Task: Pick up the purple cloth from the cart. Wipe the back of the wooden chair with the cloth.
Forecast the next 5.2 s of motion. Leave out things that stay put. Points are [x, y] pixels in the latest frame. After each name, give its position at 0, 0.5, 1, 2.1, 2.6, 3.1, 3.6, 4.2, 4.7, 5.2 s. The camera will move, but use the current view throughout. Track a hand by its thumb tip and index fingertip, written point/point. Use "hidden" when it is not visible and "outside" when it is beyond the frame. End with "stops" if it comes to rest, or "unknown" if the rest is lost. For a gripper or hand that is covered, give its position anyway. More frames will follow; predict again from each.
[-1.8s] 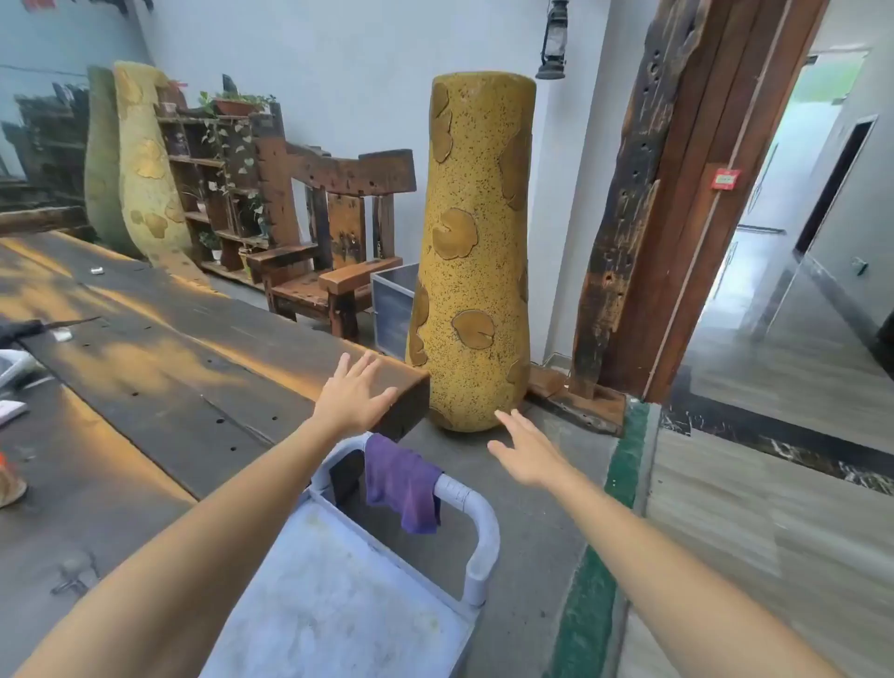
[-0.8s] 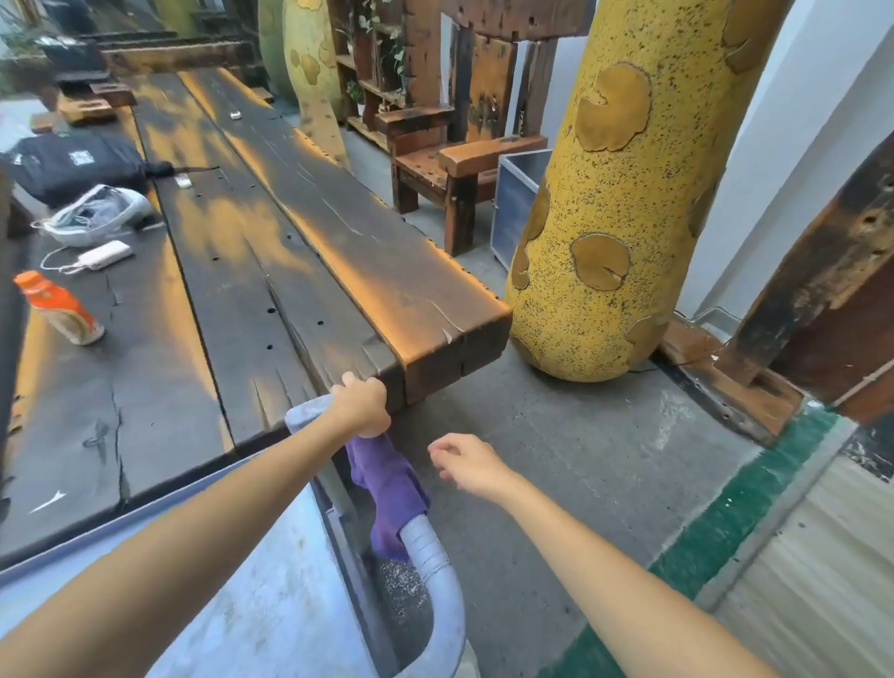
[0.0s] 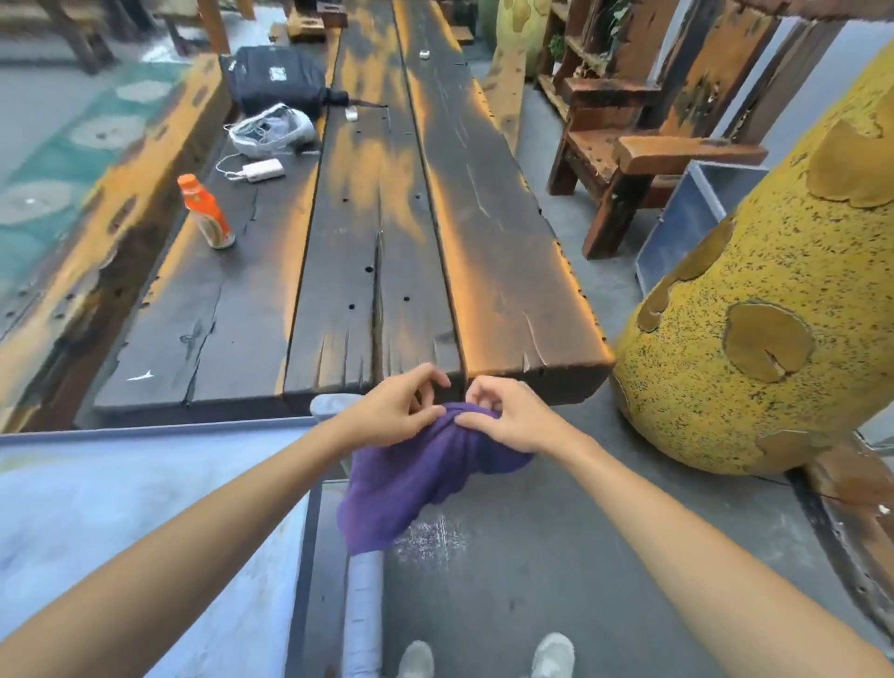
purple cloth: [419, 468] [659, 353] [723, 305] [677, 163] [654, 137] [652, 66] [658, 22] outside outside outside
left hand: [441, 409]/[443, 393] [626, 325]/[576, 328] [760, 283]/[747, 298] [671, 128]/[673, 141] [646, 107]/[642, 118] [642, 39]/[639, 44] [649, 1]/[650, 1] outside outside outside
right hand: [456, 418]/[471, 414] [687, 323]/[703, 334] [746, 244]/[755, 256] [709, 151]/[705, 143] [683, 125]/[683, 119] [681, 49]/[679, 49] [685, 9]/[683, 13] outside outside outside

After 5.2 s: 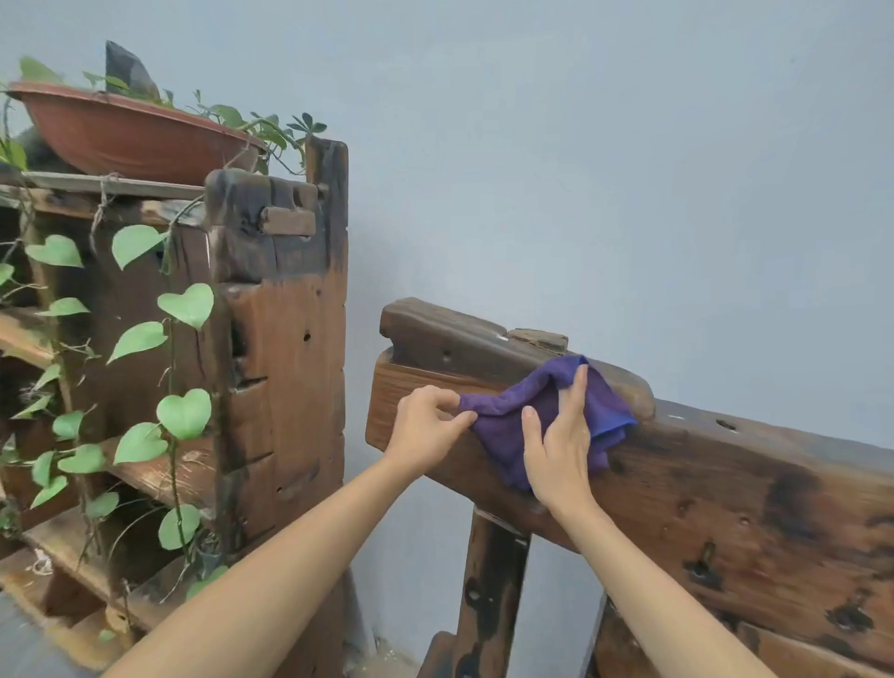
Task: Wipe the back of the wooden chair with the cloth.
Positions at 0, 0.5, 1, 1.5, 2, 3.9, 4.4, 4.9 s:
purple cloth: [538, 417] [479, 405] [515, 366] [411, 327] [510, 360] hidden hidden [499, 321]
left hand: [476, 411]/[468, 408] [346, 358]/[351, 388] [390, 336]/[412, 351] [399, 351]/[407, 349] [390, 341]/[413, 354] [324, 430]/[362, 451] [380, 363]/[404, 382] [402, 358]/[422, 371]
right hand: [533, 406]/[583, 363] [457, 403]/[491, 370] [499, 320]/[525, 314] [363, 299]/[371, 305] [493, 323]/[506, 341] unknown

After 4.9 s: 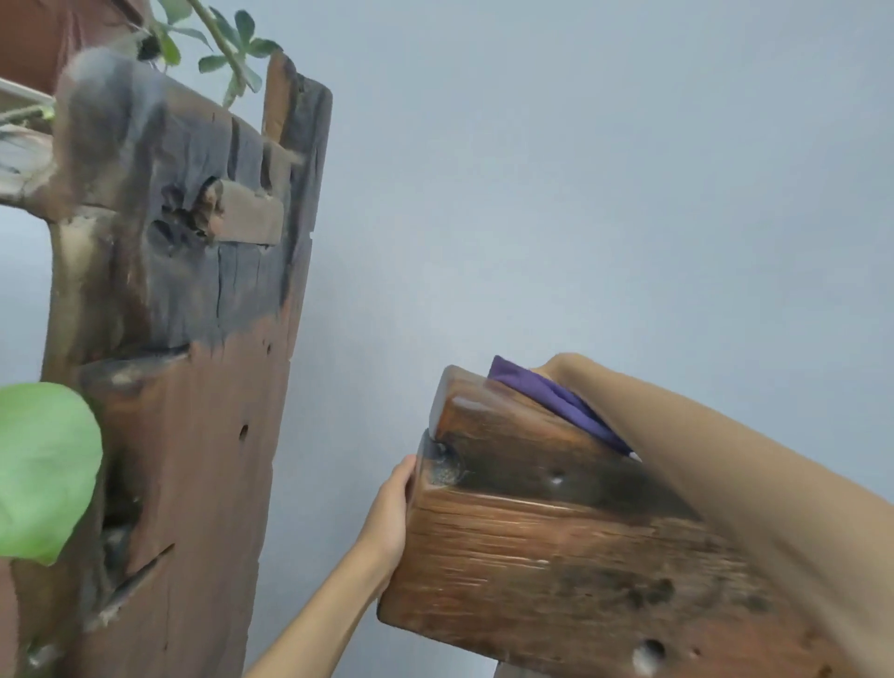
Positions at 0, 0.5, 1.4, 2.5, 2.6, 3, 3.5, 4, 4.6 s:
purple cloth: [552, 396] [496, 407] [536, 557] outside outside [578, 665] [584, 628] [590, 588] [670, 574]
right hand: [507, 383]/[529, 382] [441, 348]/[429, 388] [491, 583]/[476, 518] [572, 658]/[608, 659] unknown

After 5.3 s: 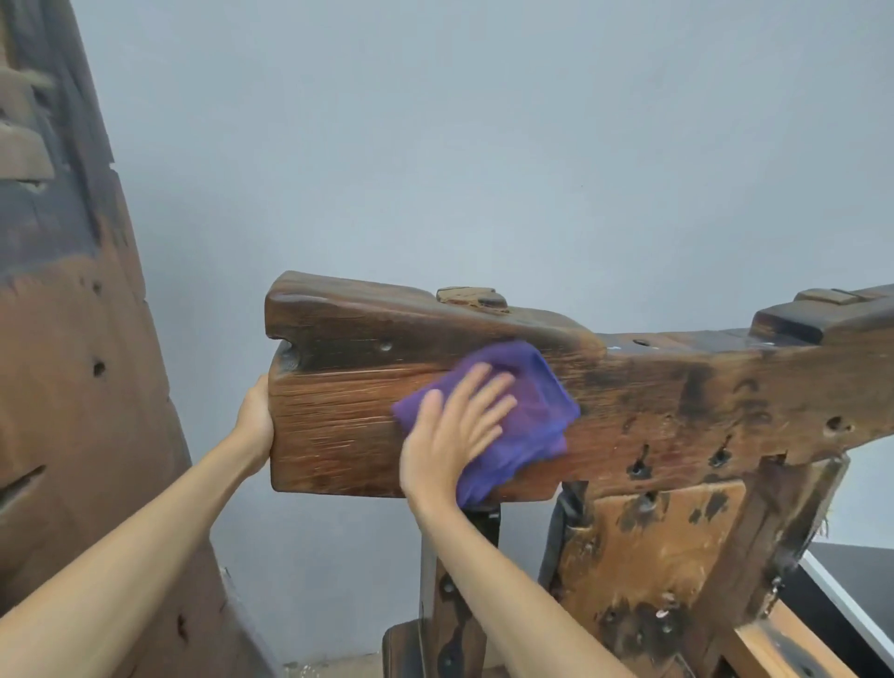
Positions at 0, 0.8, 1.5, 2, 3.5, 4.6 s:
purple cloth: [496, 417] [617, 419] [540, 318] [515, 323] [512, 422] [791, 420]
left hand: [284, 359]/[314, 374] [483, 297]/[449, 291] [456, 289]/[440, 297] [453, 290]/[442, 283] [454, 290]/[439, 295] [653, 329]/[618, 338]
right hand: [445, 392]/[489, 367] [596, 434]/[595, 413] [485, 297]/[465, 287] [514, 290]/[504, 306] [485, 454]/[482, 463] [789, 417]/[806, 398]

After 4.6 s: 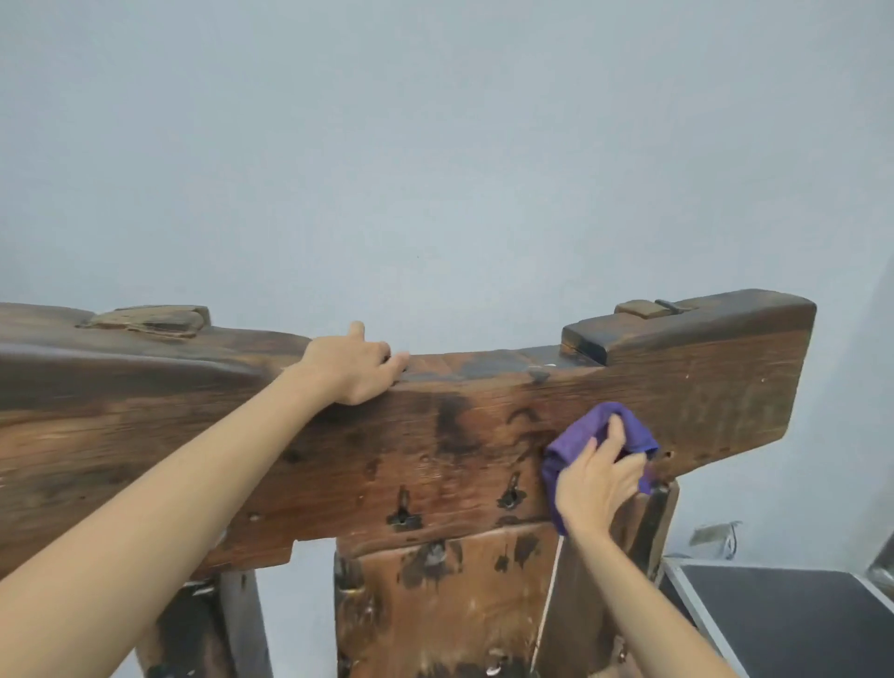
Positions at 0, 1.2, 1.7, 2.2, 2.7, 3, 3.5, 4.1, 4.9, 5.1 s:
purple cloth: [594, 450] [627, 391] [614, 412] [601, 432] [340, 530] [561, 426] [514, 363] [463, 369] [419, 370] [470, 379]
left hand: [403, 352]/[386, 362] [425, 357]/[406, 366] [428, 357]/[404, 366] [424, 358]/[403, 371] [416, 360]/[402, 368] [412, 360]/[400, 369] [411, 358]/[400, 366] [388, 323]/[389, 340] [394, 315]/[388, 328] [407, 311]/[396, 323]
right hand: [590, 446]/[610, 424] [639, 389]/[647, 344] unknown

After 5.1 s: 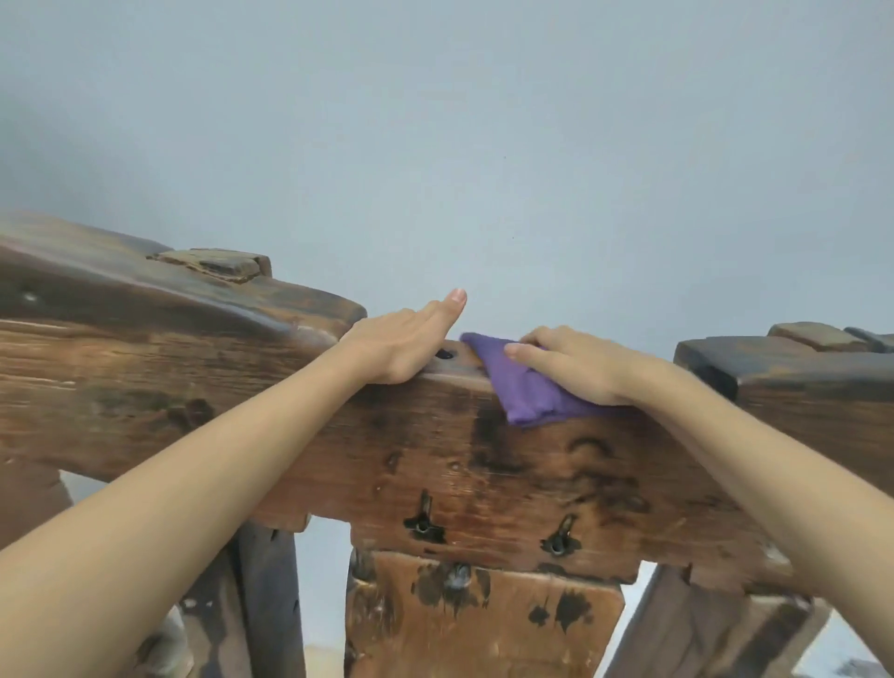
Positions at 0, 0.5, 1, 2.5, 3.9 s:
purple cloth: [531, 384] [483, 361] [673, 454] [814, 439] outside
left hand: [457, 289]/[454, 305] [456, 299]/[438, 341] [455, 336]/[432, 362] [715, 331]/[663, 374] [673, 366]/[675, 348]
right hand: [508, 351]/[526, 343] [479, 325]/[489, 362] [664, 503]/[668, 479] [745, 467]/[764, 414] outside

